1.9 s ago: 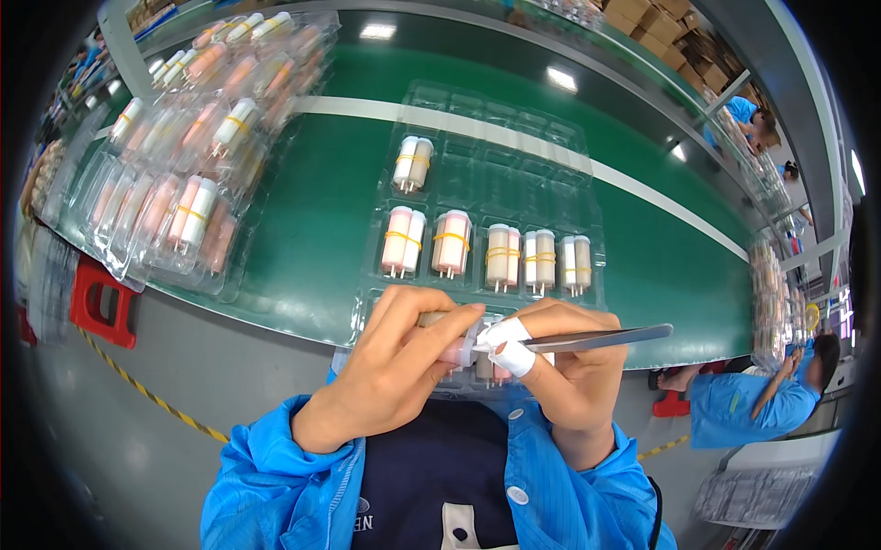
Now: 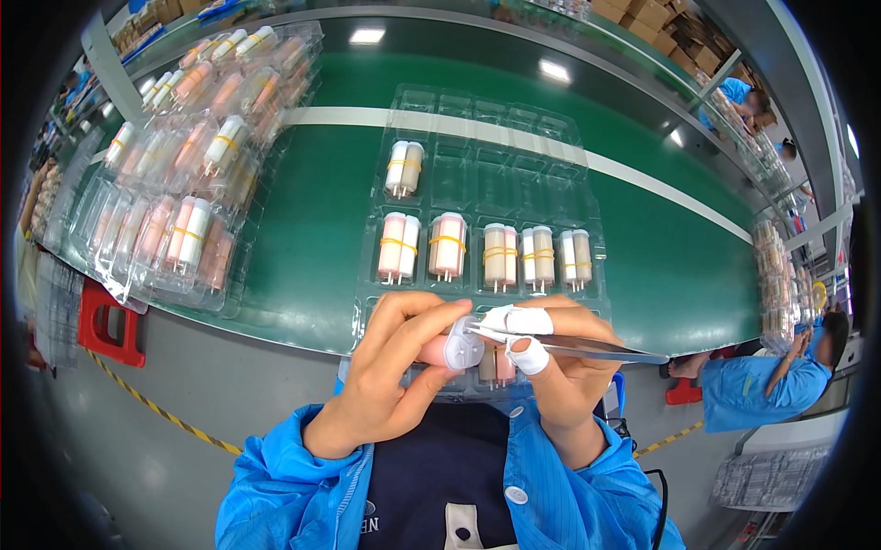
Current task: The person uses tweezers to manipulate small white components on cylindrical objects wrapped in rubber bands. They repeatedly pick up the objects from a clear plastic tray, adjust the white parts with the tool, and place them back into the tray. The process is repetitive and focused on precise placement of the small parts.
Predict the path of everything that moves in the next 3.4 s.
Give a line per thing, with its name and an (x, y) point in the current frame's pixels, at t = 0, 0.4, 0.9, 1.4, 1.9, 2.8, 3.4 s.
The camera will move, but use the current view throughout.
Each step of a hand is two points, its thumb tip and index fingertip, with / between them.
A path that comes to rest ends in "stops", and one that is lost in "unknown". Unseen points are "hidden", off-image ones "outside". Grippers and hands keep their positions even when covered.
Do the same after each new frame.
metal tweezers with white tips: (567, 345) (567, 345) (578, 326) (567, 347) (565, 344) (563, 340) (566, 352)
rubber-banded bundle of cylinders: (447, 345) (449, 346) (454, 353) (435, 334) (438, 330) (436, 333) (450, 340)
left hand: (452, 368)/(464, 307) (451, 369)/(462, 307) (448, 367)/(473, 316) (448, 365)/(446, 294) (447, 357)/(443, 288) (458, 362)/(443, 291) (447, 358)/(466, 299)

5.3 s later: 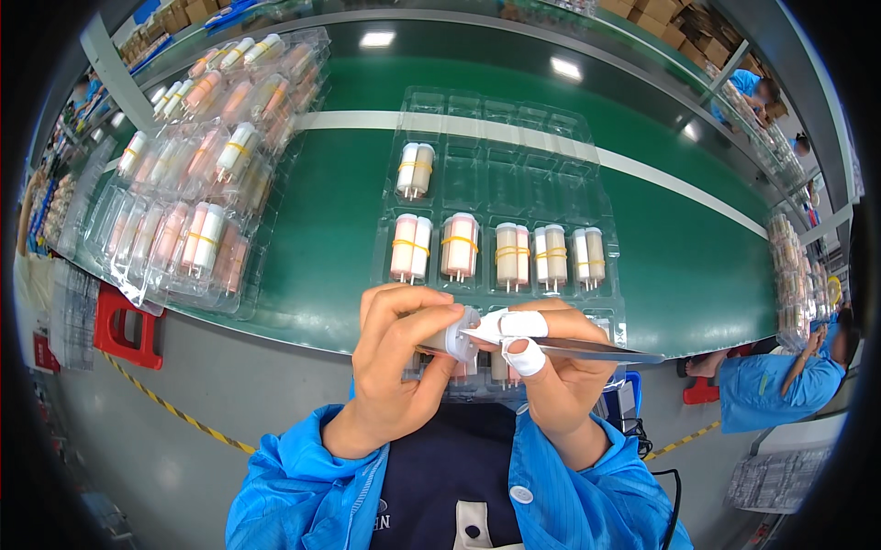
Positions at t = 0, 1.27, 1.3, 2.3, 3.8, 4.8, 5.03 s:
metal tweezers with white tips: (562, 346) (569, 336) (568, 338) (565, 341) (566, 327) (563, 332) (556, 352)
left hand: (448, 350)/(456, 313) (453, 359)/(454, 313) (453, 359)/(453, 311) (456, 352)/(446, 315) (452, 351)/(439, 318) (449, 362)/(451, 300) (438, 355)/(449, 301)
right hand: (506, 350)/(509, 323) (515, 342)/(516, 319) (514, 344)/(515, 320) (513, 344)/(518, 315) (522, 338)/(514, 316) (507, 338)/(513, 309) (495, 348)/(506, 318)

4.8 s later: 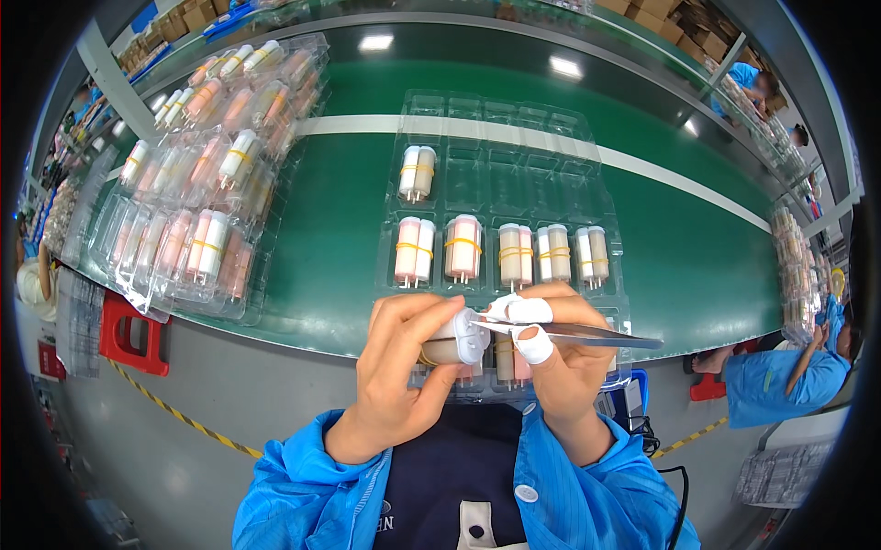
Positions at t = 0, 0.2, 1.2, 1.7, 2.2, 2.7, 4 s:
metal tweezers with white tips: (567, 331) (561, 351) (568, 359) (565, 362) (559, 358) (559, 351) (558, 349)
left hand: (455, 364)/(455, 302) (444, 357)/(454, 303) (459, 366)/(459, 293) (455, 354)/(438, 322) (447, 350)/(440, 322) (443, 351)/(443, 319) (451, 353)/(446, 319)
right hand: (512, 338)/(517, 309) (500, 349)/(510, 318) (523, 367)/(538, 325) (502, 364)/(511, 332) (496, 355)/(502, 328) (500, 351)/(501, 326) (499, 347)/(495, 328)

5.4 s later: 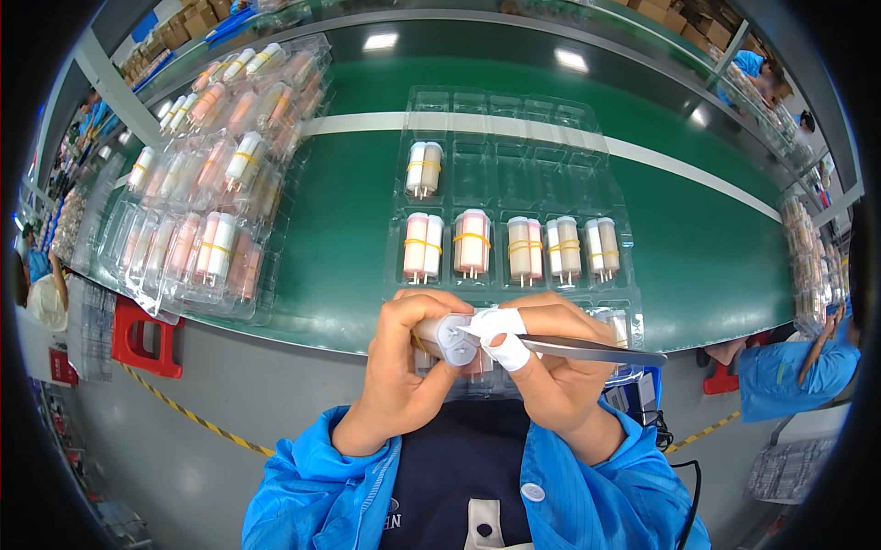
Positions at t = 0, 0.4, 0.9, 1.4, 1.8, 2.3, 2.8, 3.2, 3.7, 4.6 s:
metal tweezers with white tips: (560, 346) (563, 346) (615, 325) (604, 326) (597, 329) (594, 330) (574, 341) (568, 349) (573, 328) (572, 333)
left hand: (466, 348)/(446, 311) (465, 351)/(446, 313) (445, 348)/(462, 305) (442, 341)/(469, 287) (450, 347)/(466, 288) (478, 358)/(455, 298) (466, 345)/(444, 306) (458, 339)/(432, 314) (473, 351)/(439, 287) (467, 352)/(446, 307)
right hand: (494, 343)/(494, 321) (497, 343)/(497, 319) (584, 321)/(581, 297) (570, 328)/(576, 299) (557, 331)/(561, 305) (552, 334)/(556, 306) (521, 349)/(526, 319) (511, 356)/(517, 325) (533, 336)/(530, 306) (526, 341)/(527, 313)

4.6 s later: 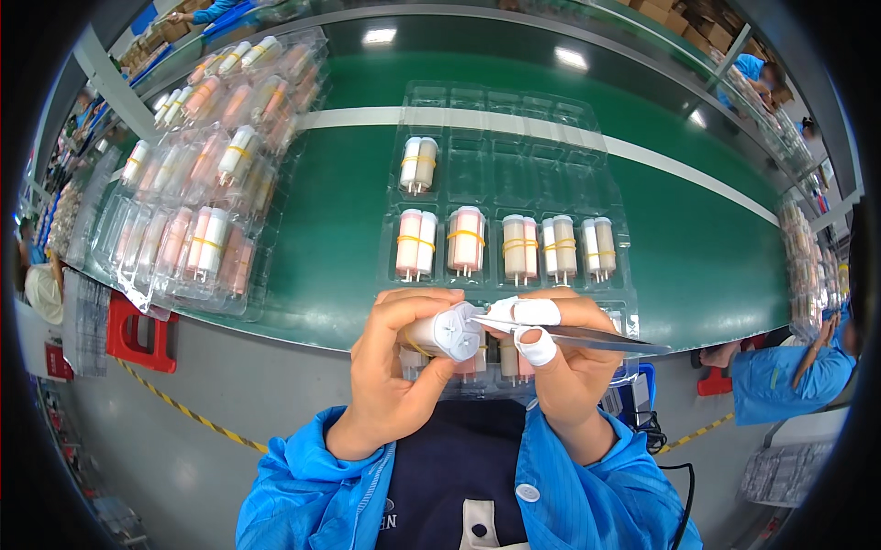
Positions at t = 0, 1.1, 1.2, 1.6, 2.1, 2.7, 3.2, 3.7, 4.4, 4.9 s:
metal tweezers with white tips: (567, 335) (564, 345) (564, 342) (567, 346) (567, 358) (562, 359) (581, 294) (600, 299) (613, 308) (629, 315)
left hand: (459, 352)/(439, 306) (454, 354)/(442, 311) (454, 355)/(441, 311) (454, 354)/(443, 311) (455, 353)/(443, 313) (441, 351)/(446, 310) (460, 367)/(449, 311) (443, 359)/(438, 283) (402, 327)/(455, 273) (396, 313)/(456, 267)
right hand: (519, 343)/(521, 314) (506, 344)/(508, 318) (509, 342)/(511, 316) (506, 340)/(507, 318) (502, 344)/(504, 322) (498, 342)/(499, 323) (536, 304)/(524, 294) (566, 303)/(557, 284) (576, 309)/(567, 291) (598, 313)/(593, 297)

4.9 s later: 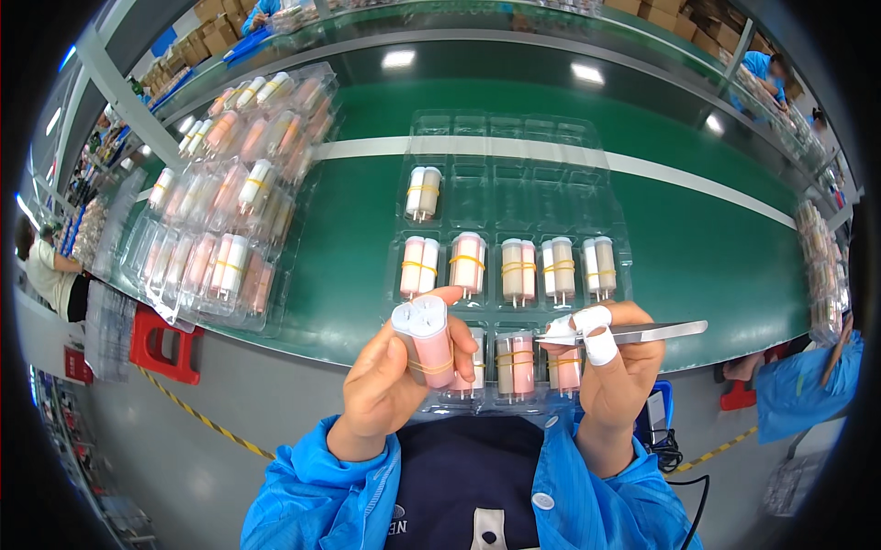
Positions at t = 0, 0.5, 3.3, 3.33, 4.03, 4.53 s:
metal tweezers with white tips: (619, 334) (702, 320) (577, 379) (576, 379) (562, 391) (558, 381)
rubber-banded bundle of cylinders: (425, 340) (391, 277) (446, 197) stops
rubber-banded bundle of cylinders: (161, 188) (161, 188) (460, 368) (460, 368) (459, 364) (456, 361)
left hand: (390, 331)/(453, 290) (393, 302)/(402, 242) (469, 387)/(477, 324) stops
right hand: (588, 333)/(584, 317) (693, 308)/(684, 292) (515, 388)/(528, 354) (510, 388)/(524, 354) (491, 400)/(500, 366) (488, 386)/(495, 356)

